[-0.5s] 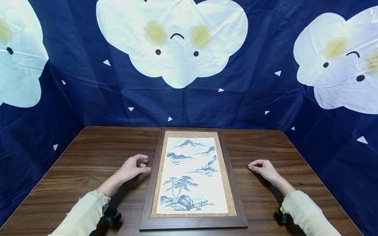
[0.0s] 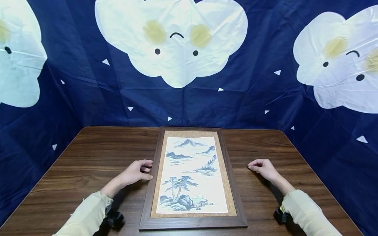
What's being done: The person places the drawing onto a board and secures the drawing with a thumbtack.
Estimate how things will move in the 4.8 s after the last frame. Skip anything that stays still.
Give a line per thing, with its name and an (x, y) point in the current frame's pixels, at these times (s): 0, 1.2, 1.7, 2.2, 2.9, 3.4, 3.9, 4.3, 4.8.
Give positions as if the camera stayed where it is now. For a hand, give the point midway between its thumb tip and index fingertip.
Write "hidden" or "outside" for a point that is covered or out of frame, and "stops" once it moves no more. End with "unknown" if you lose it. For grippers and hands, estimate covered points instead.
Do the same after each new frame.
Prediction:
small thumbtack: hidden (218, 160) (213, 161) (211, 159) (207, 151) (204, 143) (196, 140) (195, 139) (193, 140)
right hand: (244, 167) (214, 158) (208, 158) (206, 157) (203, 151) (199, 145) (192, 141) (190, 140) (188, 140)

